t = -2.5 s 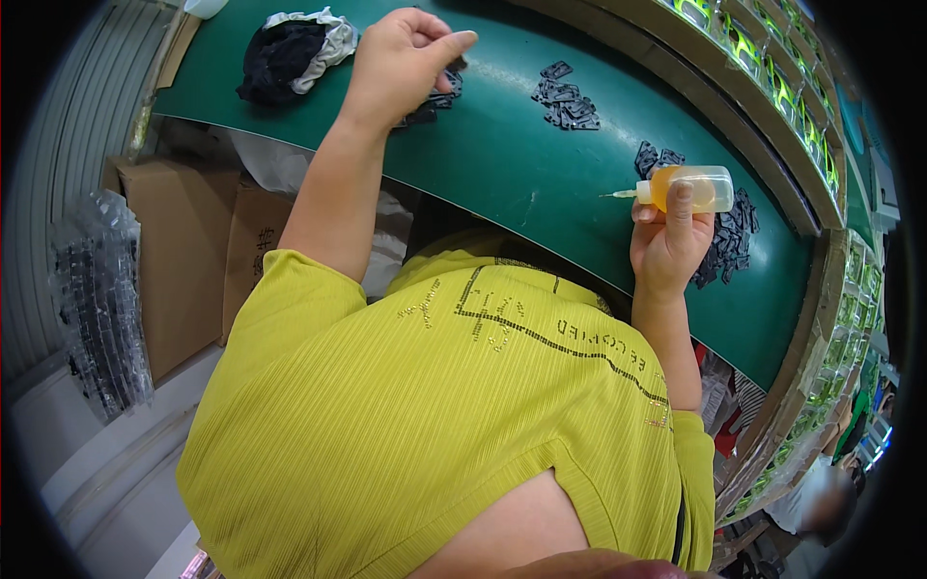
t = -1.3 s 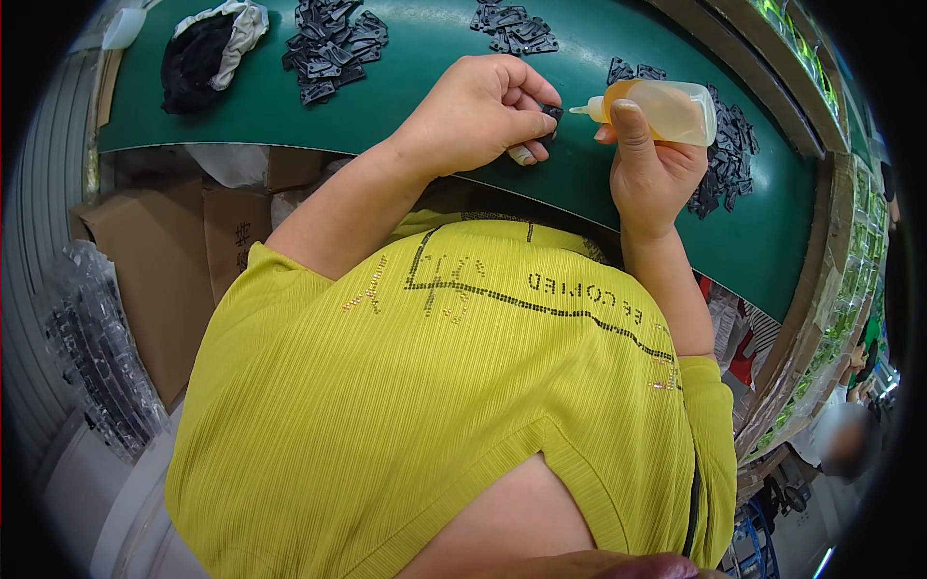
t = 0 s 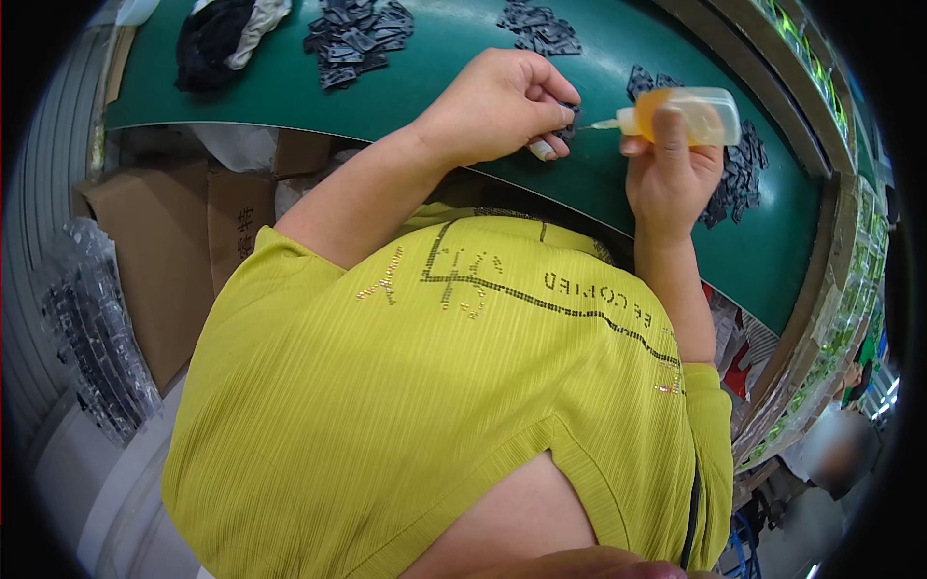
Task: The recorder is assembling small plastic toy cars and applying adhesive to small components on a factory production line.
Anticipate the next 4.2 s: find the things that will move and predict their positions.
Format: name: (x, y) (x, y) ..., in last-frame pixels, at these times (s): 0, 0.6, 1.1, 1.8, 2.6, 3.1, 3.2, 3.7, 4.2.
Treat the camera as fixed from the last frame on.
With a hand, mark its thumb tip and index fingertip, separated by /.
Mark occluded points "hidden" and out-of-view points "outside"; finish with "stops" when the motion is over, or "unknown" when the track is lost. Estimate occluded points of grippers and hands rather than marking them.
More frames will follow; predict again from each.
squeeze bottle of amber glue: (681, 117) (691, 118) (692, 124) (682, 131) (683, 129) (666, 128) (665, 129) (661, 124) (704, 122)
small black plastic part: hidden (405, 21) (531, 92) (569, 122) (570, 124) (569, 126) (568, 126) (569, 123) hidden
left hand: (575, 114)/(574, 104) (405, 30)/(387, 10) (529, 104)/(508, 89) (573, 134)/(570, 116) (573, 133)/(572, 118) (577, 122)/(573, 113) (577, 122)/(573, 113) (576, 123)/(572, 114) (543, 56)/(532, 19)
right hand: (666, 112)/(666, 98) (690, 114)/(682, 100) (682, 120)/(681, 104) (655, 123)/(659, 112) (652, 120)/(656, 108) (637, 128)/(639, 114) (635, 130)/(637, 116) (626, 125)/(627, 113) (717, 124)/(695, 101)

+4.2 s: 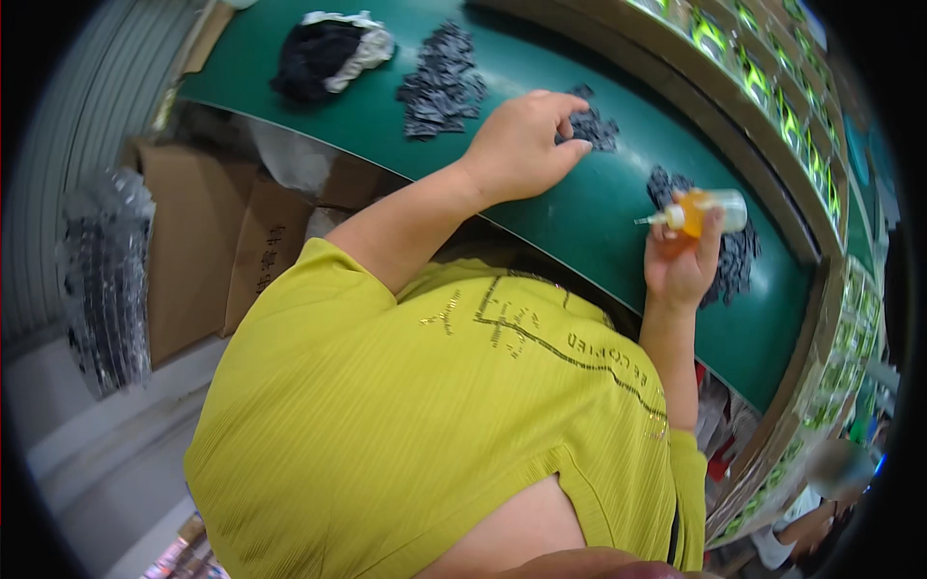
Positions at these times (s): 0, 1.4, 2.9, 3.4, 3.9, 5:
squeeze bottle of amber glue: (705, 213) (623, 195) (576, 159) outside hidden hidden
black and white rag: (330, 56) (480, 264) (311, 45) stops
left hand: (583, 146)/(580, 113) (521, 215)/(523, 212) (542, 153)/(580, 134) outside outside (656, 171)/(668, 152)
right hand: (716, 214)/(700, 194) (608, 208)/(590, 187) (608, 137)/(543, 167) (710, 175)/(667, 166) (667, 154)/(649, 157) (738, 322)/(747, 320)

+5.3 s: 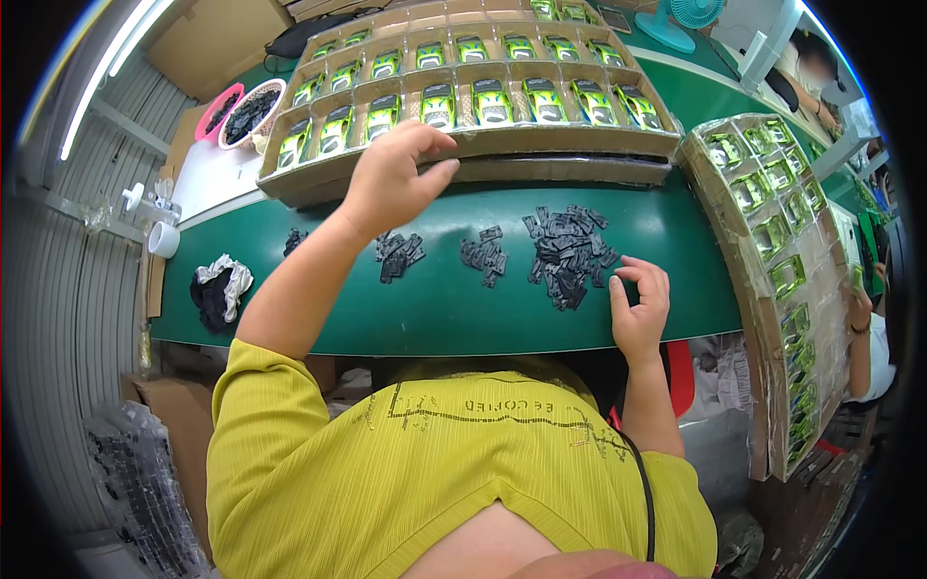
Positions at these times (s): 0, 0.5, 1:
left hand: (451, 165)/(448, 147) (479, 162)/(448, 109) (463, 173)/(440, 126)
right hand: (618, 279)/(623, 273) (624, 270)/(629, 266) (656, 112)/(666, 108)

